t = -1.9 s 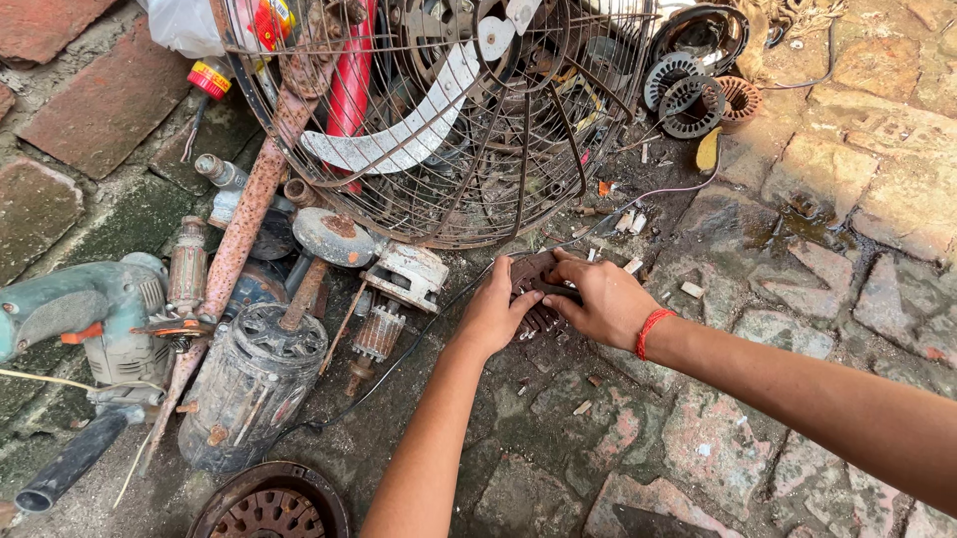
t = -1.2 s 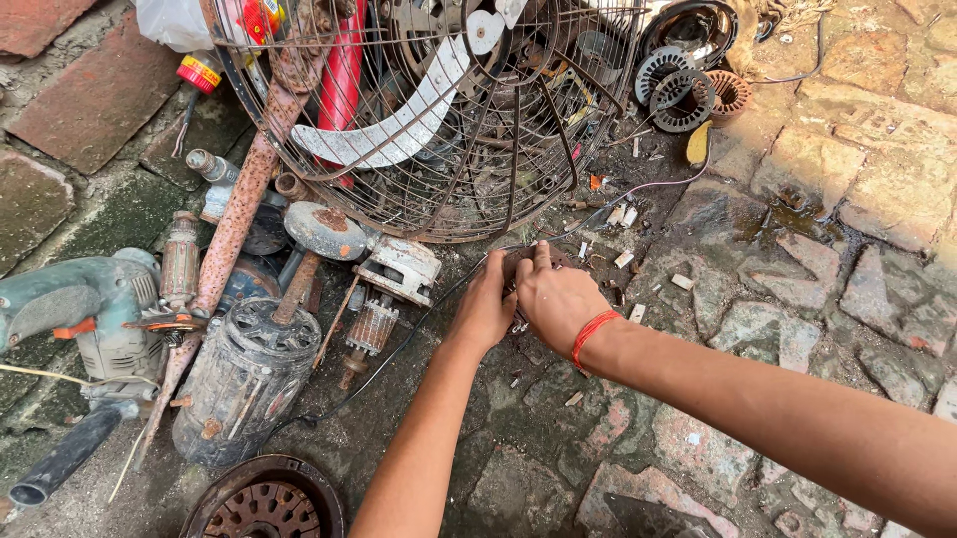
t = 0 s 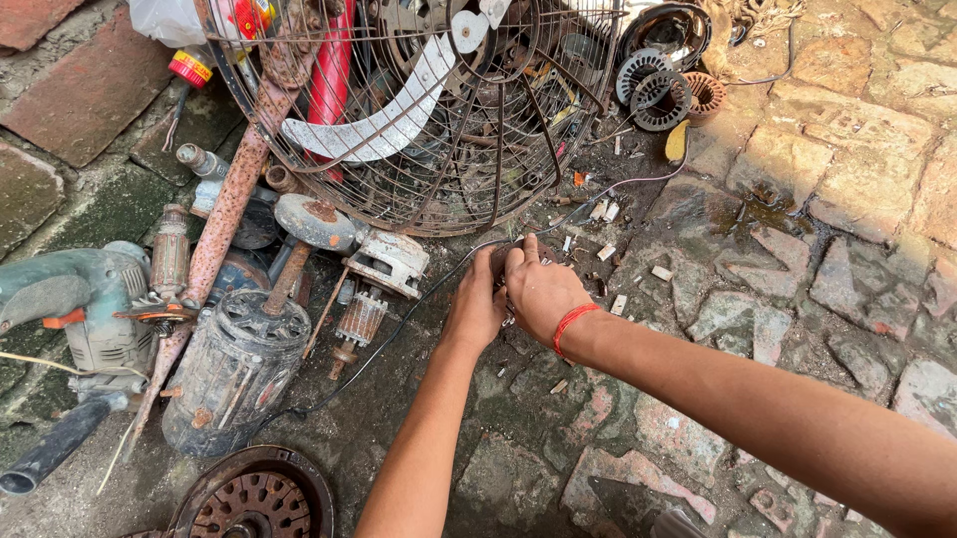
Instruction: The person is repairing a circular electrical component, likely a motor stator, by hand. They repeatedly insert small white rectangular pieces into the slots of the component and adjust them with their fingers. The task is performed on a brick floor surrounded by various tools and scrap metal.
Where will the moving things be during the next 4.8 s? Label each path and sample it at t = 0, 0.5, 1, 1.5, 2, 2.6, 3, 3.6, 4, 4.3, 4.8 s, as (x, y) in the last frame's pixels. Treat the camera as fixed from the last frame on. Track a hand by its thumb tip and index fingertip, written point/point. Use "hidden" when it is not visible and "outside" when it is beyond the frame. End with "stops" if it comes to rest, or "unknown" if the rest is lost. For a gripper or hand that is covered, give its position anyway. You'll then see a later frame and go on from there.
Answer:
left hand: (501, 296)/(489, 247) (491, 295)/(467, 257) (494, 280)/(499, 282) (481, 257)/(486, 261) (482, 261)/(488, 260) (475, 260)/(482, 260) (452, 262)/(456, 261) (510, 291)/(483, 261) stops
right hand: (522, 297)/(529, 266) (546, 273)/(543, 243) (518, 269)/(516, 246) (524, 264)/(526, 246) (527, 268)/(529, 250) (530, 271)/(529, 251) (530, 273)/(527, 252) (532, 272)/(525, 249) (533, 273)/(522, 245) (535, 275)/(520, 246) (541, 275)/(537, 250)

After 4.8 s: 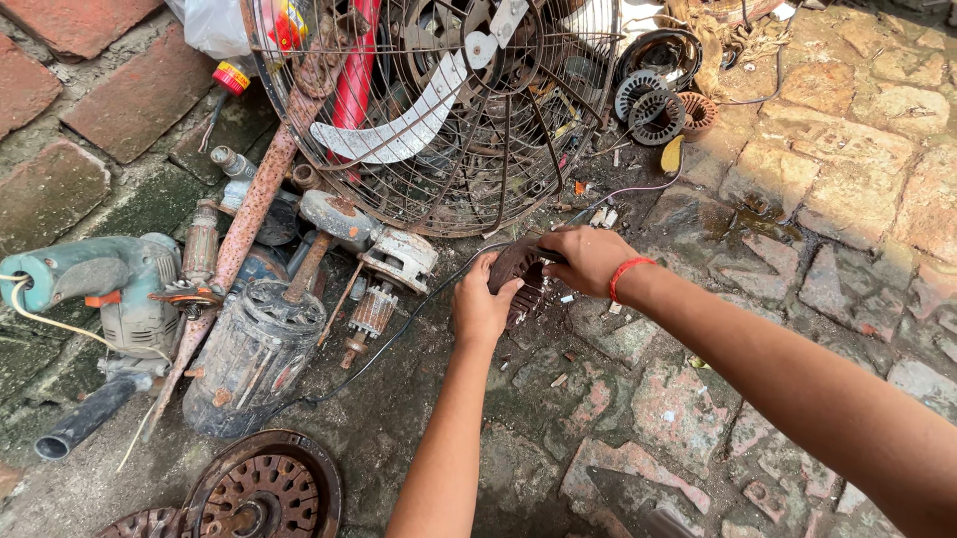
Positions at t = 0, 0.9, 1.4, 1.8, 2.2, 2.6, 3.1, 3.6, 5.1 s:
rusty slotted motor stator: (519, 275) (522, 272) (523, 272) (523, 272) (521, 272) (519, 274) (514, 283) (515, 299) (514, 298)
thin dark metal hand tool: (550, 256) hidden hidden hidden hidden hidden (530, 265) stops
left hand: (519, 283)/(496, 258) (519, 290)/(498, 261) (520, 288)/(499, 262) (521, 289)/(501, 261) (517, 289)/(501, 261) (518, 289)/(500, 261) (521, 293)/(501, 267) (493, 274)/(498, 272) (493, 266)/(499, 269)
right hand: (546, 272)/(543, 250) (532, 290)/(540, 298) (531, 288)/(541, 296) (530, 288)/(540, 296) (535, 300)/(542, 294) (543, 300)/(537, 281) (538, 282)/(522, 261) (550, 283)/(528, 266) (552, 287)/(521, 261)

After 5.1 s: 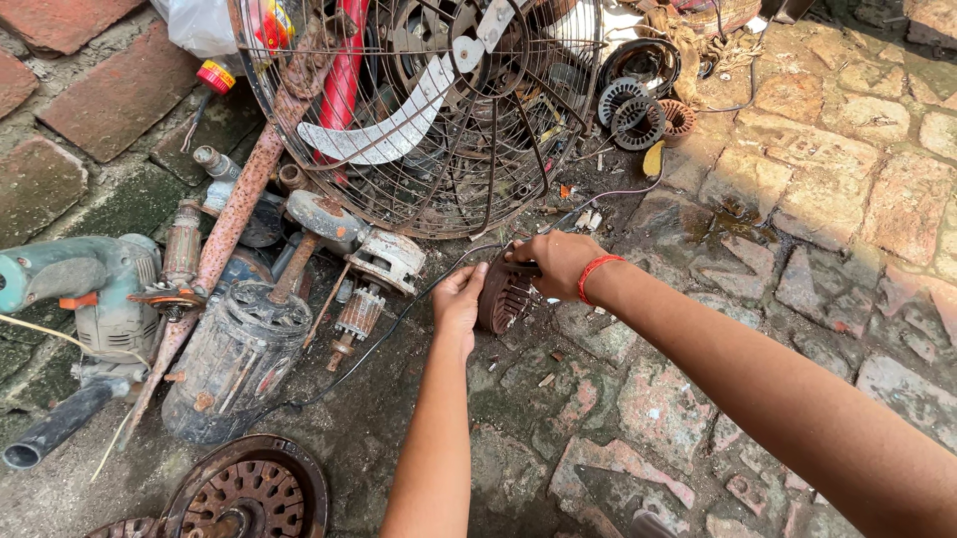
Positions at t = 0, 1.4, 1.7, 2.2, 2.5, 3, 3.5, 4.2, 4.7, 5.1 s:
thin dark metal hand tool: (519, 267) (537, 230) (514, 256) (514, 255) (506, 259) (530, 250) (528, 249) (527, 278) stops
left hand: (483, 264)/(488, 268) (499, 283)/(473, 260) (512, 295)/(489, 262) (509, 298)/(486, 259) (505, 305)/(492, 276) (510, 303)/(489, 260) (514, 289)/(496, 254) (505, 301)/(483, 261) stops
right hand: (542, 284)/(511, 259) (543, 259)/(531, 231) (530, 287)/(515, 261) (533, 286)/(519, 257) (522, 286)/(507, 256) (545, 275)/(528, 251) (535, 271)/(528, 247) (523, 298)/(526, 278) (533, 290)/(529, 269) (532, 290)/(534, 273)

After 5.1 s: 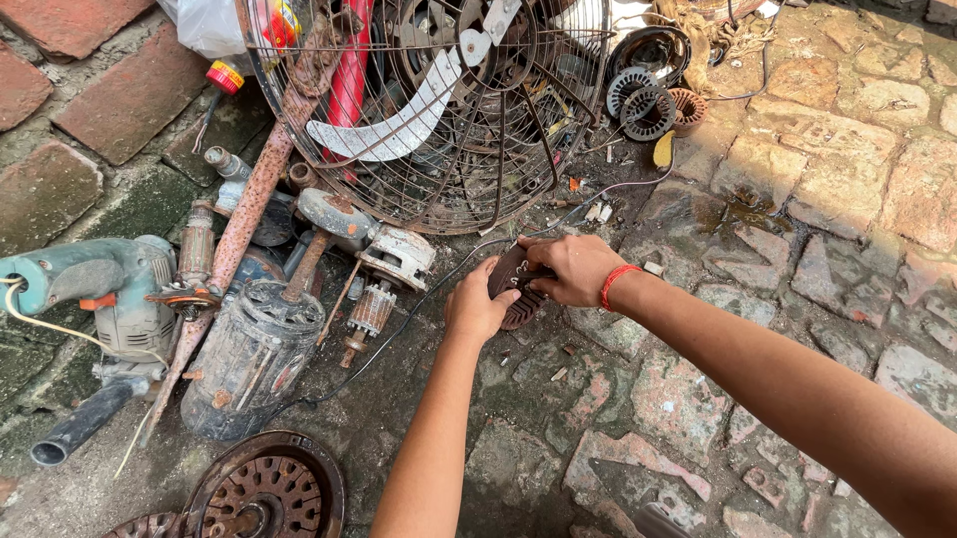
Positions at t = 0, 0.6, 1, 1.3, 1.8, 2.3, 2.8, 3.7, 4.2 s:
left hand: (517, 296)/(495, 257) (517, 296)/(498, 256) (518, 301)/(498, 258) (519, 300)/(496, 258) (518, 300)/(497, 259) (519, 299)/(496, 258) (520, 300)/(500, 256) (521, 289)/(511, 256) (536, 276)/(523, 241)
right hand: (537, 287)/(540, 271) (535, 290)/(532, 271) (536, 293)/(534, 278) (541, 288)/(543, 275) (539, 292)/(537, 277) (536, 291)/(540, 279) (531, 295)/(534, 275) (541, 278)/(543, 258) (552, 266)/(557, 248)

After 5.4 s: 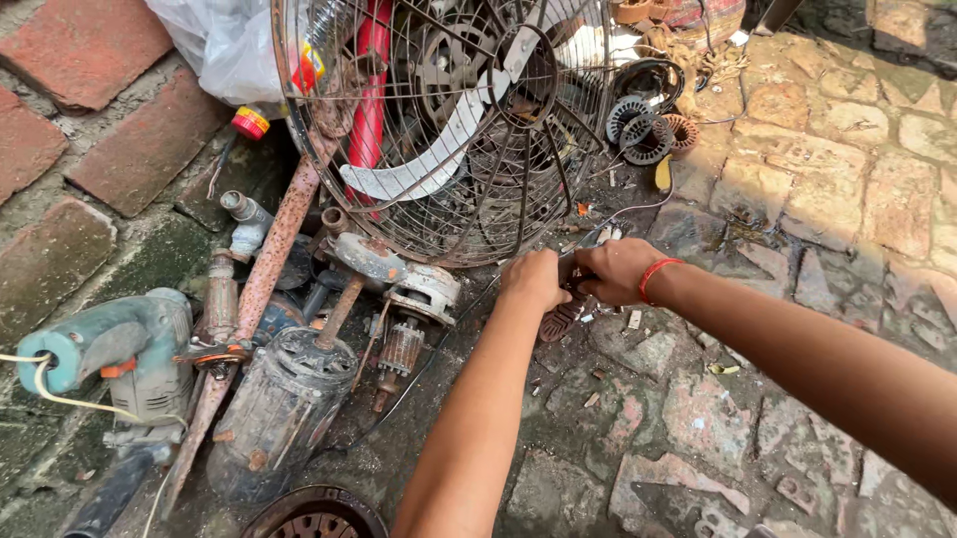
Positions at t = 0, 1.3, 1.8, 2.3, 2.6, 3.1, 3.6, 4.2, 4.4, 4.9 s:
rusty slotted motor stator: (564, 297) (519, 312) (523, 314) (524, 316) (523, 313) (518, 311) (528, 308) (560, 309) stops
thin dark metal hand tool: hidden hidden (544, 305) (544, 306) (546, 296) (549, 279) (553, 262) (564, 264) stops
left hand: (568, 300)/(552, 273) (529, 319)/(510, 274) (523, 324)/(492, 284) (524, 322)/(500, 283) (523, 321)/(498, 284) (529, 318)/(504, 280) (533, 314)/(507, 284) (541, 303)/(543, 286) (533, 304)/(532, 289) (529, 297)/(533, 291)
right hand: (587, 288)/(585, 268) (545, 311)/(545, 289) (551, 317)/(535, 303) (552, 320)/(541, 306) (548, 320)/(543, 301) (540, 315)/(540, 301) (550, 279)/(555, 255) (557, 304)/(561, 272) (557, 309)/(561, 271) (560, 311)/(559, 264)

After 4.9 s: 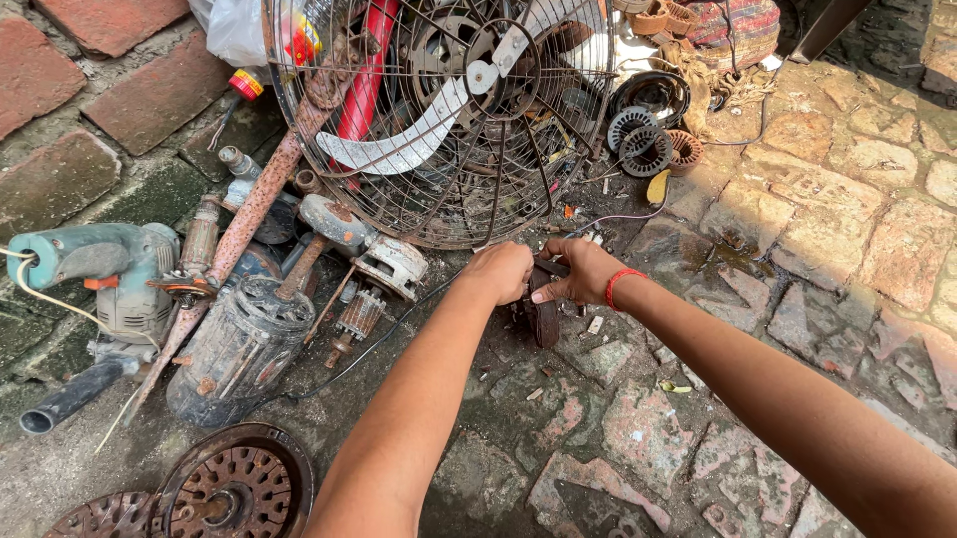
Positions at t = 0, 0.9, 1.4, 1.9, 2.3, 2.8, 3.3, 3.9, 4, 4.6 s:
rusty slotted motor stator: (543, 308) (536, 308) (533, 308) (533, 305) (536, 305) (536, 305) (529, 305) (513, 294) (503, 291) (498, 296)
thin dark metal hand tool: (550, 266) (548, 264) (547, 265) (542, 263) (541, 261) (547, 263) (555, 264) (547, 249) (552, 244) (528, 261)
left hand: (510, 289)/(515, 284) (505, 289)/(513, 286) (502, 287)/(507, 284) (497, 285)/(498, 280) (509, 297)/(502, 283) (501, 285)/(502, 280) (491, 308)/(495, 274) (511, 284)/(503, 263) (485, 288)/(483, 263) (492, 299)/(483, 270)
right hand: (535, 306)/(543, 262) (531, 303)/(542, 260) (530, 300)/(542, 260) (527, 301)/(537, 260) (529, 300)/(541, 267) (535, 299)/(544, 264) (530, 290)/(556, 264) (533, 267)/(554, 262) (540, 272)/(550, 246) (518, 280)/(524, 256)

